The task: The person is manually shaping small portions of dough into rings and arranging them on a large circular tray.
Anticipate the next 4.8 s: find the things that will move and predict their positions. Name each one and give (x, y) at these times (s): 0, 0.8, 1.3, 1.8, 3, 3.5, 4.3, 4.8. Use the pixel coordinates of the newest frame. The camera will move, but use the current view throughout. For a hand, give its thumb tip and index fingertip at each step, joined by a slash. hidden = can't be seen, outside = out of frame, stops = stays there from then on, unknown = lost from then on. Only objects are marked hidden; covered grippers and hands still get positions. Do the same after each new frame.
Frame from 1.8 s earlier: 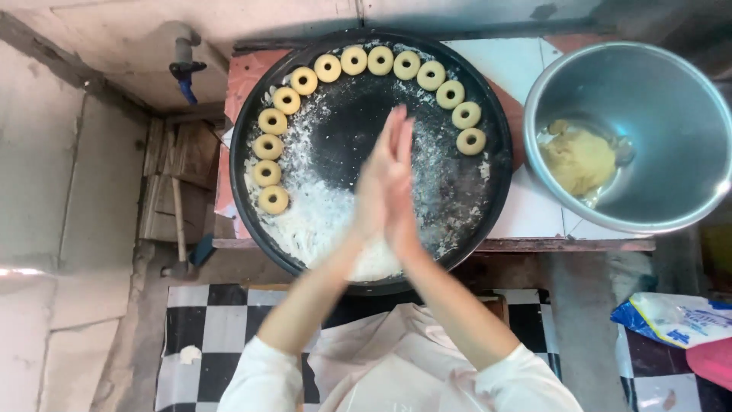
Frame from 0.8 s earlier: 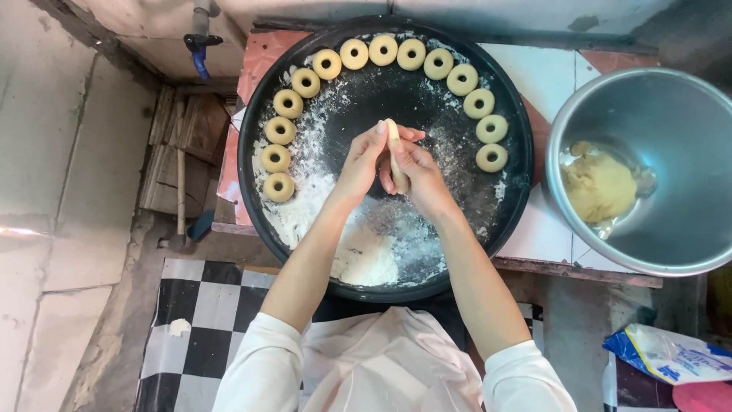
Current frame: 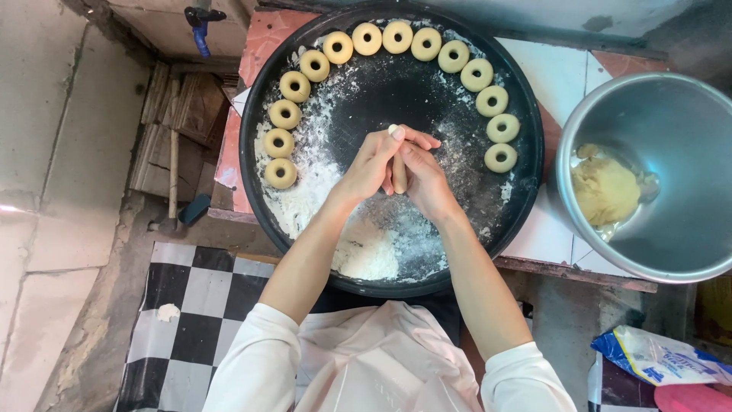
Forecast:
small piece of pale dough: (398, 158) (386, 142) (399, 146) (396, 142) (372, 128) (365, 131) (357, 124) (351, 139)
left hand: (398, 125)/(427, 141) (394, 124)/(432, 139) (387, 107)/(413, 141) (403, 129)/(417, 126) (362, 109)/(388, 115) (347, 107)/(377, 111) (325, 103)/(362, 99) (308, 97)/(344, 104)
right hand: (404, 144)/(386, 165) (400, 145)/(388, 169) (404, 139)/(390, 160) (403, 138)/(387, 144) (393, 146)/(387, 166) (388, 153)/(383, 159) (394, 158)/(384, 148) (377, 179)/(371, 142)

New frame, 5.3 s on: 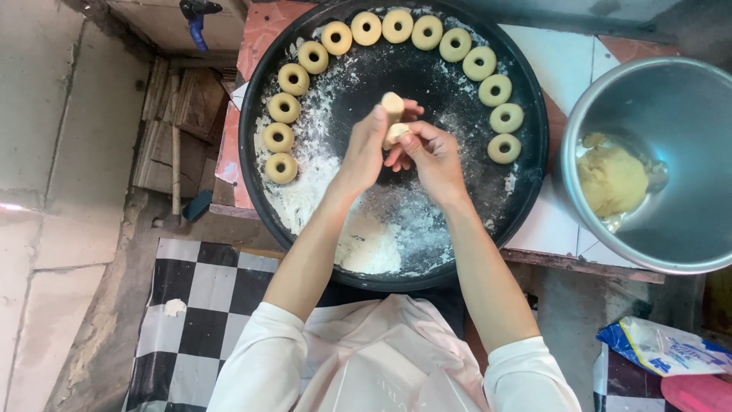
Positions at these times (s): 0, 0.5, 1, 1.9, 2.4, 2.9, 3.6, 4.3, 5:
small piece of pale dough: (395, 120) (411, 119) (400, 125) (395, 143) (390, 127) (390, 117) (366, 111) (363, 120) (400, 119)
left hand: (376, 110)/(419, 107) (415, 124)/(422, 140) (399, 118)/(430, 117) (393, 120)/(421, 128) (389, 111)/(417, 117) (394, 112)/(408, 96) (385, 115)/(369, 78) (325, 98)/(353, 82) (406, 117)/(420, 114)
right hand: (403, 134)/(391, 136) (416, 121)/(418, 109) (402, 133)/(388, 135) (399, 135)/(383, 155) (388, 134)/(379, 137) (392, 139)/(389, 125) (392, 133)/(388, 149) (394, 135)/(403, 134) (406, 129)/(416, 105)

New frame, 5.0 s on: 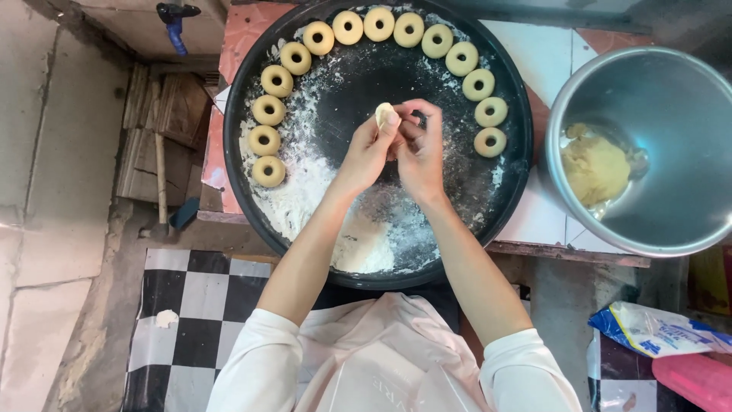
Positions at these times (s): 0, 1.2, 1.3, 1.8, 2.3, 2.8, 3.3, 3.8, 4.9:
small piece of pale dough: (385, 117) (353, 120) (350, 125) (358, 142) (380, 131) (404, 132) (430, 133) (389, 136) (362, 141)
left hand: (392, 114)/(406, 111) (359, 106)/(363, 86) (335, 103)/(354, 101) (354, 136)/(332, 107) (328, 97)/(356, 89) (391, 111)/(390, 104) (431, 150)/(428, 106) (389, 127)/(398, 126) (367, 138)/(352, 113)
right hand: (392, 126)/(401, 103) (377, 146)/(369, 143) (376, 146)/(368, 143) (367, 143)/(375, 104) (372, 140)/(364, 117) (407, 116)/(400, 152) (430, 130)/(443, 101) (411, 122)/(403, 93) (401, 126)/(392, 102)

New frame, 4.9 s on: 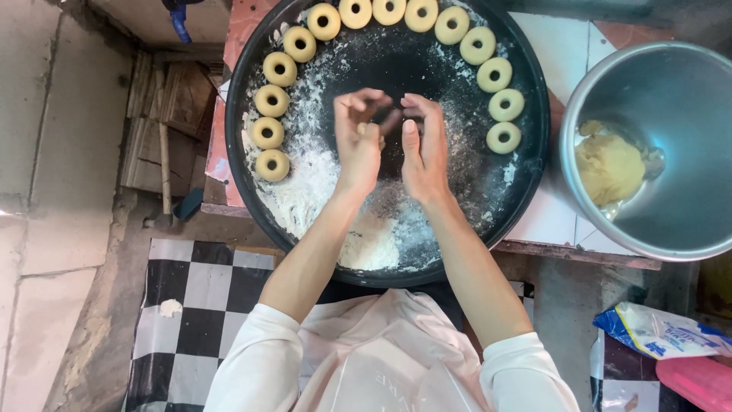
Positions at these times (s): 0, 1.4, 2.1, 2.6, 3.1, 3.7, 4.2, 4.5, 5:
small piece of pale dough: (373, 136) (379, 147) (423, 133) (433, 126) (436, 138) (380, 111) (376, 124) (381, 128) (378, 132)
left hand: (378, 133)/(363, 107) (353, 107)/(377, 78) (385, 101)/(400, 96) (426, 137)/(438, 112) (444, 157)/(450, 114) (397, 113)/(381, 85) (365, 100)/(382, 118) (369, 109)/(374, 91) (340, 99)/(362, 75)
right hand: (414, 121)/(405, 96) (369, 164)/(356, 137) (419, 111)/(414, 142) (426, 139)/(432, 81) (458, 131)/(451, 73) (431, 132)/(415, 89) (422, 136)/(413, 95) (408, 147)/(400, 107) (368, 150)/(375, 108)

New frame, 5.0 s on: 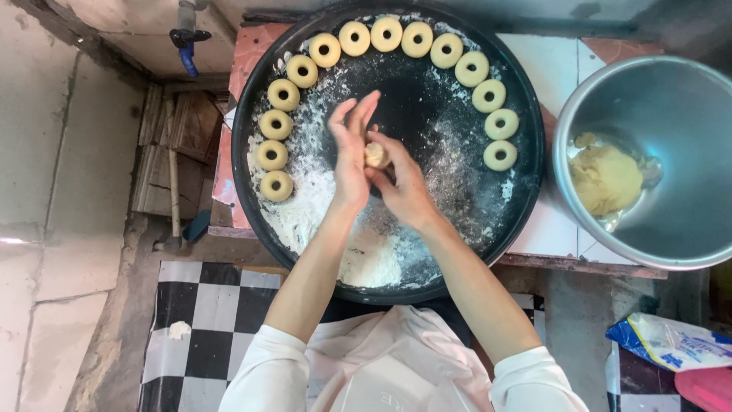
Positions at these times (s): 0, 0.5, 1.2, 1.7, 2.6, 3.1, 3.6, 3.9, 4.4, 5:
small piece of pale dough: (375, 154) (405, 153) (423, 146) (422, 150) hidden hidden hidden hidden hidden (443, 242)
left hand: (337, 127)/(357, 103) (363, 122)/(372, 113) (371, 124)/(370, 116) (393, 129)/(393, 122) (429, 206)/(428, 103) (464, 261)/(442, 131) (473, 253)/(449, 132) (434, 240)/(440, 120) (430, 244)/(408, 113) (442, 323)/(435, 177)
right hand: (366, 172)/(371, 133) (406, 146)/(398, 149) (412, 144)/(407, 122) (431, 137)/(422, 127) (442, 229)/(461, 139) (457, 208)/(498, 144) (460, 218)/(494, 142) (461, 260)/(485, 175) (442, 244)/(462, 180) (492, 181)/(504, 116)

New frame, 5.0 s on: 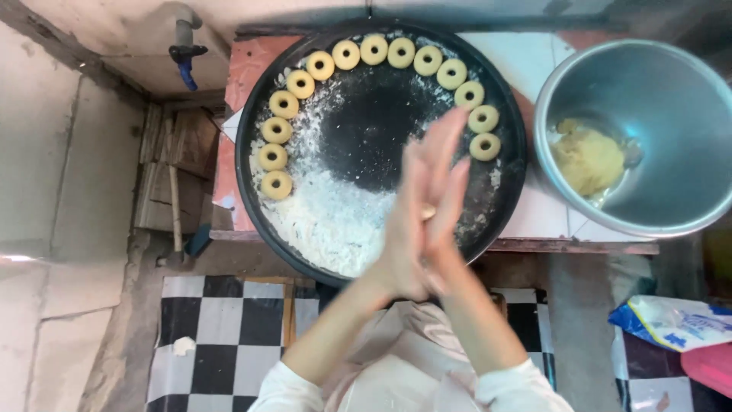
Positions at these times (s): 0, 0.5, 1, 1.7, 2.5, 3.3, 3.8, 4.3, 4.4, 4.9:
small piece of pale dough: (427, 212) (391, 217) hidden hidden (378, 131) (383, 138) (374, 134) (368, 138) (365, 134) (358, 136)
left hand: (428, 281)/(414, 150) (390, 210)/(401, 120) (395, 245)/(395, 127) (388, 122)/(404, 117) (384, 126)/(406, 140) (375, 129)/(404, 139) (373, 125)/(397, 131) (359, 119)/(384, 124) (357, 119)/(381, 123) (337, 116)/(364, 115)
right hand: (468, 154)/(475, 95) (392, 222)/(426, 160) (400, 214)/(408, 148) (399, 125)/(415, 78) (383, 144)/(371, 168) (385, 147)/(376, 173) (385, 139)/(374, 164) (382, 153)/(379, 174) (378, 151)/(372, 164) (374, 160)/(368, 149)

